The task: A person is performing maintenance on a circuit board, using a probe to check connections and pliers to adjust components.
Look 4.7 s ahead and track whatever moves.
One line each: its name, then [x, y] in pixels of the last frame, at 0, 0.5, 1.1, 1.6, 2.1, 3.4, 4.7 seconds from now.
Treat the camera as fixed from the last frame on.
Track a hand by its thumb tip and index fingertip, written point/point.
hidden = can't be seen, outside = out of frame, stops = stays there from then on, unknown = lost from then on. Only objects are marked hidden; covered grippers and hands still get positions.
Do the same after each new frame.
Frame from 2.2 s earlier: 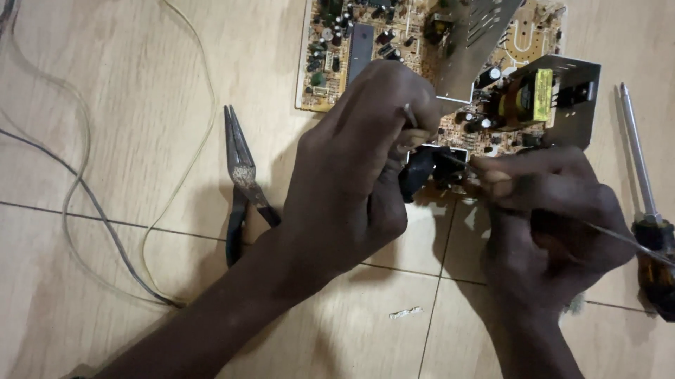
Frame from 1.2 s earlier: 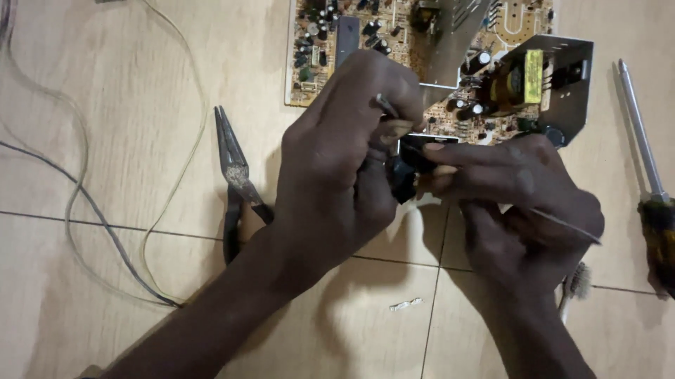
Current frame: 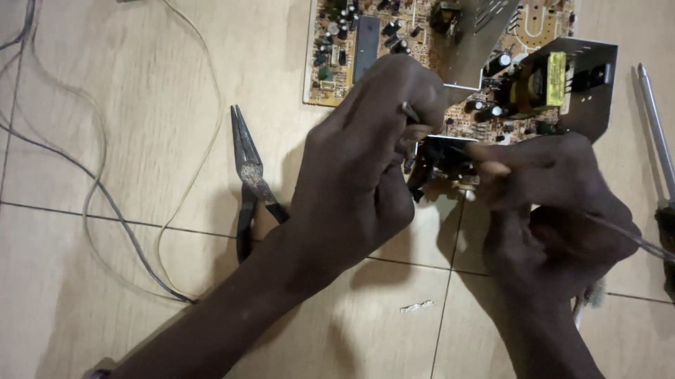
long metal needle probe: [559, 203] [551, 197] [588, 199] [580, 196] [575, 172] [568, 171] [541, 173]
long metal needle probe: [412, 116] [413, 115] [412, 115] [411, 118] [409, 119] [438, 121] [456, 120]
black fabric strip: [427, 163] [422, 172] [422, 174] [426, 170] [421, 165] [423, 169] [425, 185]
left hand: [383, 165]/[424, 135] [388, 140]/[426, 138] [387, 141]/[428, 141] [372, 164]/[419, 135] [369, 181]/[414, 132] [370, 188]/[440, 95] [375, 190]/[449, 95]
right hand: [494, 155]/[482, 208] [493, 155]/[484, 215] [548, 164]/[529, 216] [532, 217]/[537, 215] [616, 167]/[556, 165] [599, 153]/[534, 156] [519, 197]/[470, 183]

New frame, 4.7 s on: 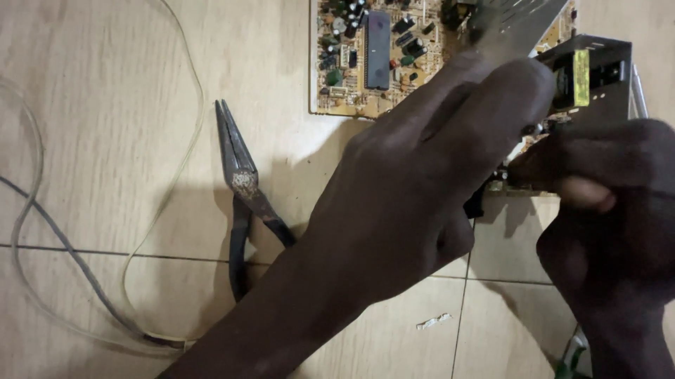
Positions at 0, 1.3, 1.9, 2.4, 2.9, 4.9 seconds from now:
long metal needle probe: [601, 183] [615, 193] [601, 190] [640, 144] [662, 179] [631, 186]
long metal needle probe: [530, 132] [538, 148] [536, 145] [528, 153] hidden hidden
black fabric strip: [475, 202] [489, 202] [500, 191] [512, 179] [498, 188] [510, 188]
left hand: [415, 211]/[535, 105] [434, 208]/[546, 108] [444, 194]/[547, 104] [425, 186]/[529, 125] [426, 185]/[529, 135] [433, 185]/[529, 137]
right hand: [576, 209]/[514, 194] [615, 183]/[546, 202] [576, 220]/[550, 208] [617, 143]/[567, 139] outside/[665, 185] [656, 210]/[627, 200]

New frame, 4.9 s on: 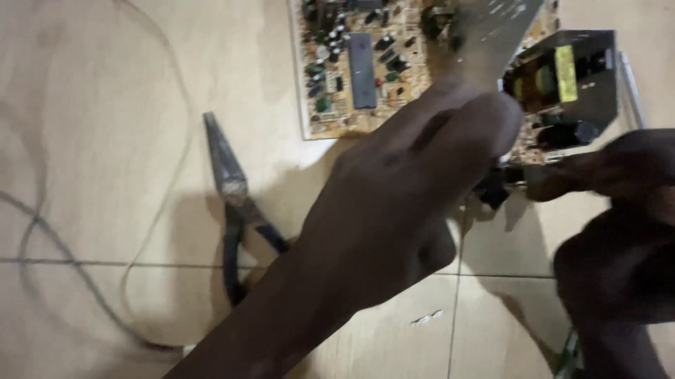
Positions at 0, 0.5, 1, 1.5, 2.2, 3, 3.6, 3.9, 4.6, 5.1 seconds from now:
long metal needle probe: [612, 168] [607, 179] [648, 153] [623, 163] [663, 158] outside [632, 197] outside [623, 223] [640, 185]
long metal needle probe: hidden [488, 159] [487, 163] [494, 154] [526, 172] outside [567, 203] [517, 231] [482, 209] [483, 190]
black fabric strip: [493, 186] [495, 176] [502, 171] [501, 192] [566, 189] [538, 176] [604, 190] [580, 187] [557, 172] [562, 166]
left hand: [418, 193]/[497, 145] [418, 215]/[500, 140] [443, 195]/[505, 156] [406, 188]/[512, 144] [497, 164]/[559, 170] outside/[661, 124] [589, 194]/[569, 178] [527, 221]/[536, 220] [496, 185]/[512, 199] [510, 168]/[503, 193]
right hand: [637, 190]/[610, 181] [603, 187]/[510, 186] [622, 153]/[551, 161] outside/[655, 156] outside/[671, 149] outside/[586, 175] [618, 169]/[544, 184] outside/[568, 186] [593, 199]/[541, 200] [638, 173]/[541, 180]

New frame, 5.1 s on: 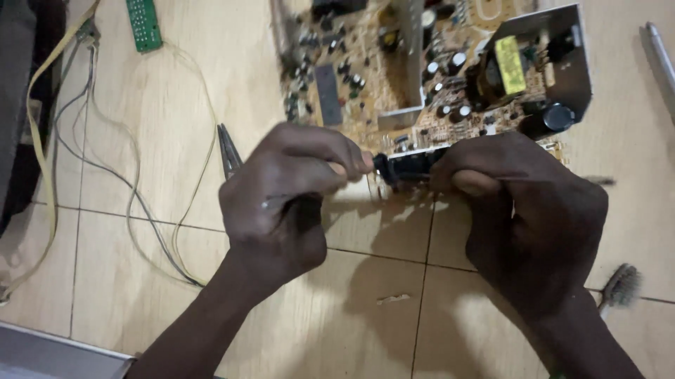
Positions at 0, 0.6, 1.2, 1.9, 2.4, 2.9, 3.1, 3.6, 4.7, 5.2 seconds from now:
long metal needle probe: [506, 178] [502, 183] [497, 177] [491, 182] [490, 182] [481, 178] [477, 174] [475, 177] [495, 265] [436, 249]
long metal needle probe: [311, 188] [316, 170] [264, 134] [298, 158] [311, 151] [302, 139] [298, 134] [288, 120] [288, 176] [292, 168]
black fabric strip: [406, 166] [411, 154] [391, 157] [395, 156] [397, 155] [392, 160] [391, 156] [375, 167] [357, 207] [333, 210]
left hand: [326, 173]/[343, 190] [327, 145]/[344, 181] [276, 119]/[287, 132] [306, 138]/[320, 162] [324, 135]/[328, 155] [338, 140]/[361, 161] [336, 166]/[353, 170] [298, 120]/[307, 141] [279, 179]/[287, 182] [282, 176]/[289, 176]
right hand: [468, 169]/[440, 175] [459, 163]/[433, 168] [456, 160]/[431, 161] [447, 161]/[428, 165] [445, 160]/[428, 162] [450, 161]/[430, 170] [450, 157]/[429, 168] [462, 155]/[436, 177] [454, 235]/[435, 219] [381, 222]/[399, 241]

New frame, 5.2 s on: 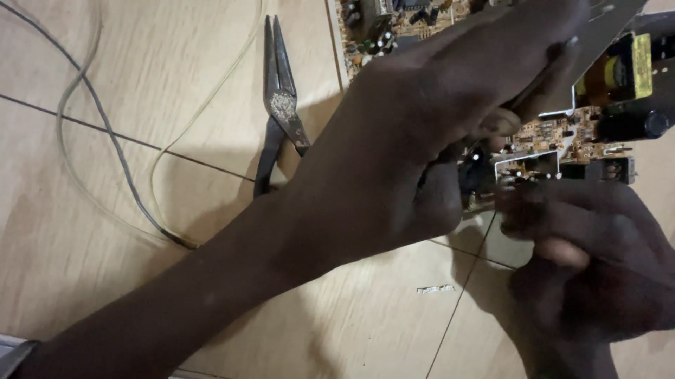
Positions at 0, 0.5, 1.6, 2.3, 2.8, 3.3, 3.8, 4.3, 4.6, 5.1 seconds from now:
long metal needle probe: [591, 258] [608, 235] [619, 237] [660, 212] [667, 243] [649, 252] [626, 254] [661, 246] [649, 244] [643, 244]
long metal needle probe: [533, 84] [531, 103] [529, 114] [554, 99] [559, 101] [541, 113] [543, 115] [539, 116] [540, 117] [549, 132]
black fabric strip: [477, 172] [466, 202] [492, 206] [522, 198] [540, 179] [528, 173] [523, 169] [536, 193] [524, 172] [528, 173]
left hand: [470, 93]/[526, 94] [465, 92]/[523, 86] [463, 110]/[530, 93] [467, 141]/[542, 131] [469, 138]/[553, 122] [461, 151]/[553, 127] [454, 158]/[549, 131] [451, 160]/[552, 129] [444, 167]/[551, 139] [436, 181]/[548, 156]
right hand: [496, 205]/[511, 234] [459, 224]/[570, 233] [667, 213]/[583, 234] [611, 272]/[543, 221] [635, 225]/[569, 207] [625, 211]/[556, 205] [600, 193]/[552, 203] [637, 245]/[573, 213] [621, 229]/[563, 198] [617, 207]/[551, 191]

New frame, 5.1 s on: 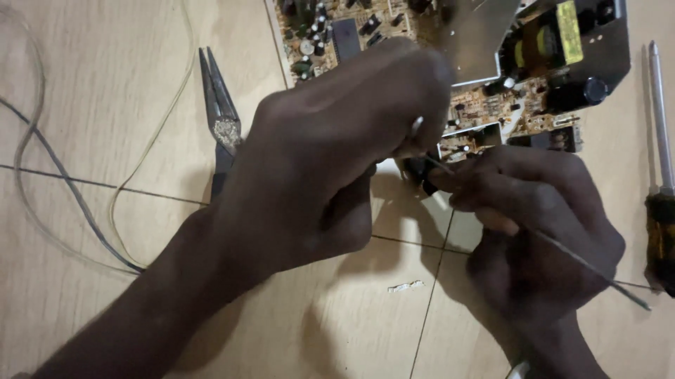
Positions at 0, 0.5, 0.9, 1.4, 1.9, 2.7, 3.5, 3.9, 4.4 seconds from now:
long metal needle probe: [538, 233] [561, 226] [570, 208] [582, 185] [589, 151] [591, 67] [573, 100] [557, 95] [562, 95]
long metal needle probe: [415, 132] [440, 166] [386, 102] [390, 82] [349, 52] [373, 67] [386, 95] [402, 102] hidden
black fabric strip: [419, 173] [420, 154] [422, 138] [424, 118] [418, 110] [418, 119] [434, 107] [429, 132] hidden
left hand: [329, 188]/[409, 156] [364, 173]/[438, 166] [353, 163]/[417, 153] [363, 88]/[406, 109] [353, 60]/[398, 78] [349, 61]/[393, 85] [324, 135]/[393, 100] [350, 141]/[410, 92] [378, 122]/[417, 119]
right hand: [504, 199]/[464, 188] [513, 204]/[469, 186] [559, 199]/[504, 183] [598, 164]/[553, 168] [542, 122]/[525, 121] [550, 73]/[551, 77] [546, 80]/[559, 94] [521, 92]/[537, 101] [519, 95]/[536, 95]

